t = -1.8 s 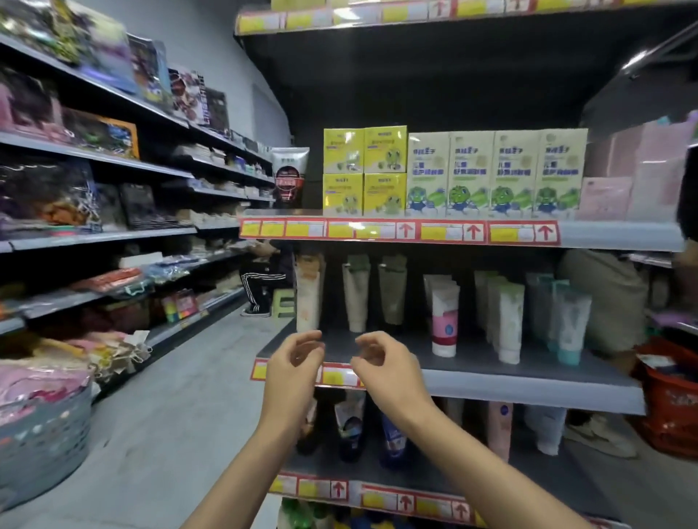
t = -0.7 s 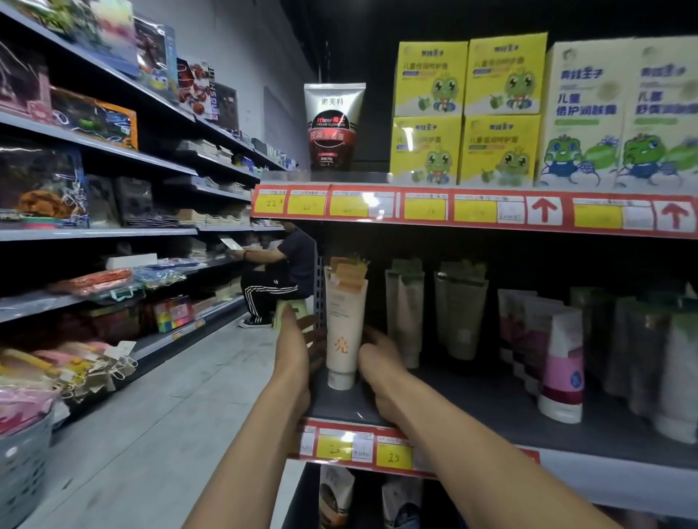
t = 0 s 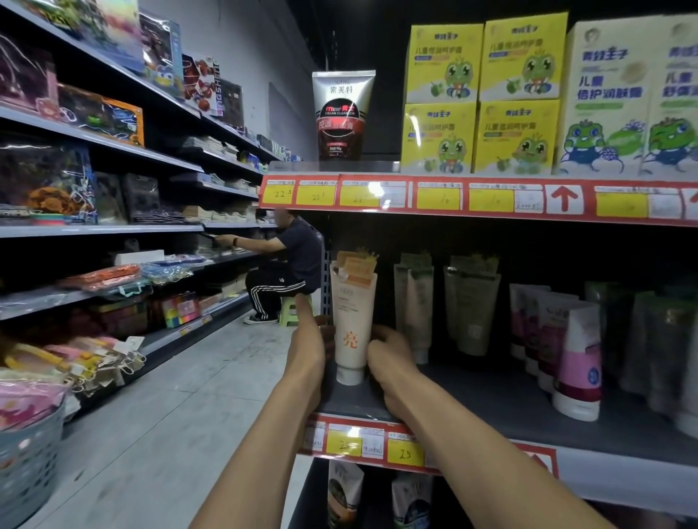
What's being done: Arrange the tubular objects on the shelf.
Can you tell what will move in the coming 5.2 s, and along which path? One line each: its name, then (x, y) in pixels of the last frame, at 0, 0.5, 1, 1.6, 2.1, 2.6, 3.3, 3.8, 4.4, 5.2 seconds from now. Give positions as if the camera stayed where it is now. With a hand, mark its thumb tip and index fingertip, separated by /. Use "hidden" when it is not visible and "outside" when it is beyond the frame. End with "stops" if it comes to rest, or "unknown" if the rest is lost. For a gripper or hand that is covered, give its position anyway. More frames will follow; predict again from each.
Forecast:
left hand: (295, 291)/(334, 315) (298, 290)/(338, 320) (303, 292)/(337, 321) (307, 295)/(342, 328) (334, 322)/(337, 328) (347, 335)/(337, 319) (344, 328)/(331, 316) (326, 311)/(317, 307) (420, 337)/(428, 321) (430, 337)/(419, 322)
right hand: (368, 345)/(359, 328) (353, 345)/(349, 327) (364, 344)/(359, 327) (348, 335)/(361, 327) (342, 335)/(360, 326) (343, 345)/(357, 330) (344, 353)/(360, 334) (347, 344)/(366, 335) (424, 339)/(428, 333) (423, 342)/(422, 329)

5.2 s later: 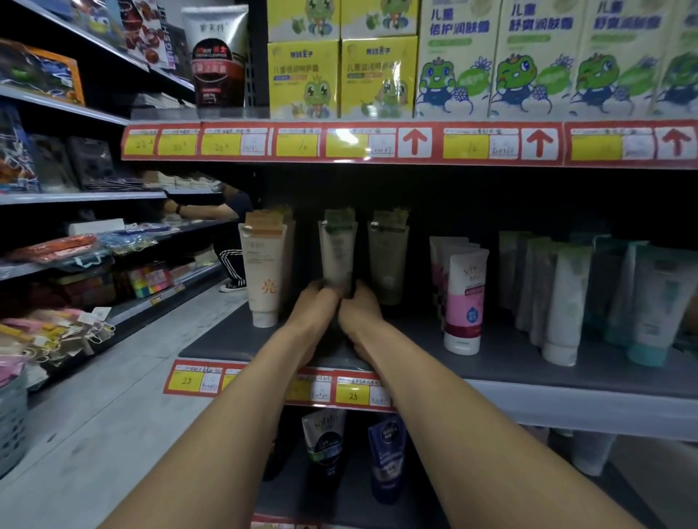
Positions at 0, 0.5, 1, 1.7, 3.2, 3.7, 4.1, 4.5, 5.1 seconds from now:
right hand: (340, 296)/(344, 283) (341, 305)/(346, 292) (335, 300)/(342, 287) (332, 301)/(339, 290) (379, 298)/(398, 292) (379, 304)/(391, 288) (379, 306)/(389, 289) (377, 305)/(388, 291) (372, 302)/(382, 297)

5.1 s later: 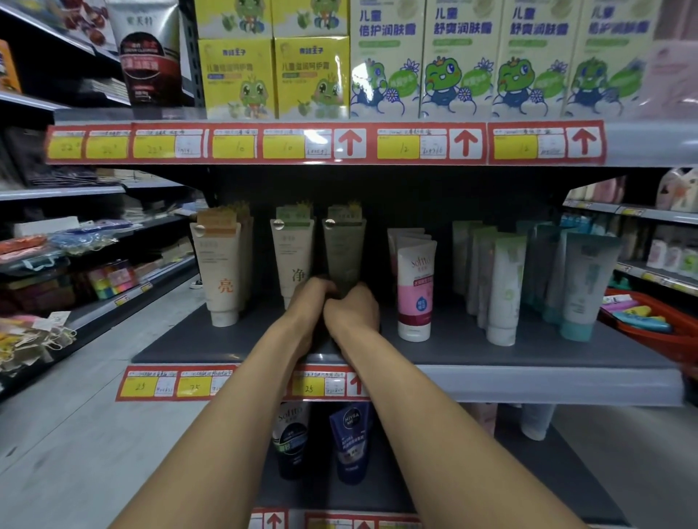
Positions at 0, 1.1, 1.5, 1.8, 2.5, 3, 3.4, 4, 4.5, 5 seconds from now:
grey-green tube with white character: (344, 256) (342, 251) (355, 247) stops
left hand: (335, 290)/(342, 286) (340, 284)/(339, 282) (329, 288)/(342, 272) (339, 276)/(354, 257) (367, 269)/(382, 254) (380, 264)/(389, 245) (384, 259)/(398, 251) (394, 277)/(401, 272) (398, 289)/(399, 281) (398, 288)/(396, 281)
right hand: (331, 296)/(342, 290) (331, 297)/(345, 284) (350, 293)/(364, 247) (419, 280)/(411, 229) (442, 218)/(417, 203) (400, 209)/(390, 216) (409, 219)/(404, 223) (421, 234)/(421, 235) (419, 230)/(418, 234) (412, 229)/(407, 218)

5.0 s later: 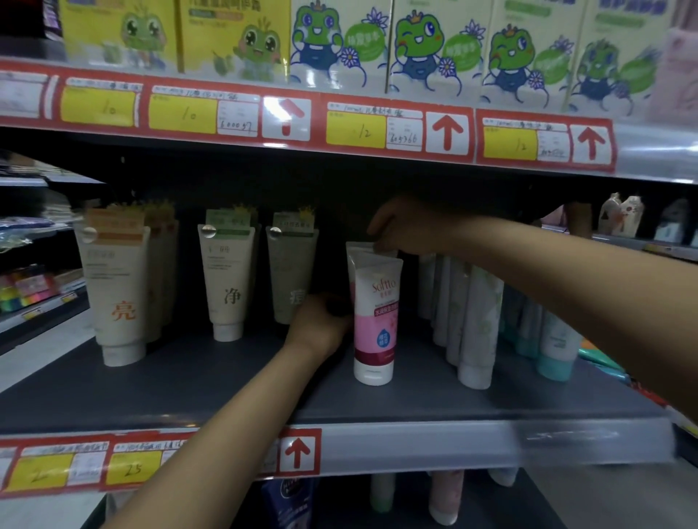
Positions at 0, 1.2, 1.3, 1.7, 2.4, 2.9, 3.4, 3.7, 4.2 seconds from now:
left hand: (356, 314)/(354, 305) (365, 326)/(361, 300) (368, 327)/(360, 300) (361, 330)/(359, 302) (374, 336)/(361, 308) (369, 326)/(356, 315) (365, 324)/(358, 313) (365, 333)/(357, 322) (376, 310)/(369, 311)
right hand: (374, 244)/(369, 231) (382, 253)/(375, 250) (382, 253)/(375, 249) (384, 251)/(380, 247) (396, 257)/(374, 251) (387, 272)/(380, 257) (388, 275)/(382, 257) (390, 264)/(382, 251) (419, 224)/(407, 229)

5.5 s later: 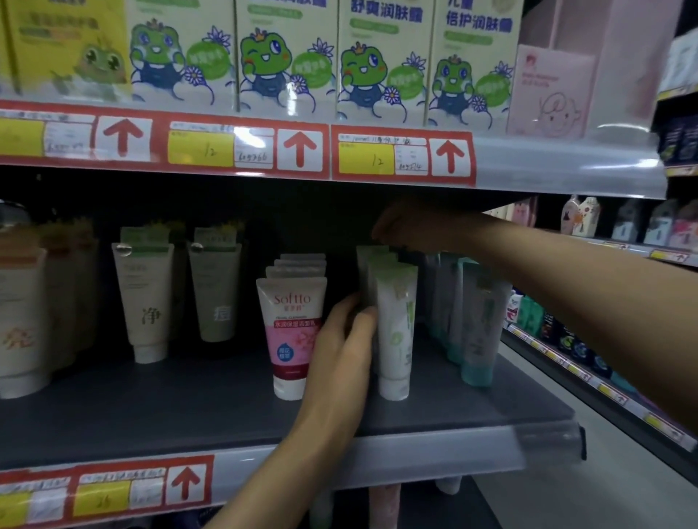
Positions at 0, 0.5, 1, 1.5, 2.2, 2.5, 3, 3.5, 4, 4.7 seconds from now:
left hand: (372, 310)/(373, 283) (375, 312)/(377, 293) (374, 309)/(376, 300) (378, 332)/(372, 301) (379, 338)/(375, 306) (384, 336)/(371, 302) (380, 336)/(373, 305) (378, 340)/(374, 313) (383, 340)/(375, 315) (385, 344)/(377, 319)
right hand: (385, 235)/(375, 237) (379, 250)/(384, 245) (377, 250)/(378, 245) (374, 246)/(374, 246) (393, 249)/(377, 251) (388, 251)/(382, 253) (381, 249)/(375, 253) (389, 249)/(375, 251) (390, 255)/(381, 254) (398, 231)/(392, 232)

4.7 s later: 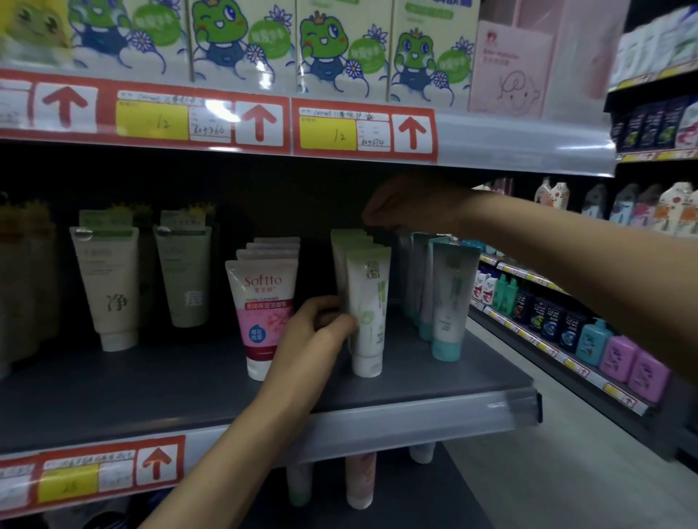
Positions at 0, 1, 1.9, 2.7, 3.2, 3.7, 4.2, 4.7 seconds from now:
left hand: (356, 322)/(350, 300) (357, 323)/(352, 301) (371, 317)/(341, 292) (370, 329)/(360, 317) (364, 351)/(355, 341) (345, 352)/(350, 339) (357, 351)/(357, 338) (387, 352)/(386, 325)
right hand: (370, 212)/(364, 214) (371, 241)/(362, 239) (374, 220)/(365, 221) (377, 301)/(376, 292) (355, 342)/(365, 333) (343, 341)/(369, 346) (352, 342)/(375, 344) (411, 309)/(419, 284)

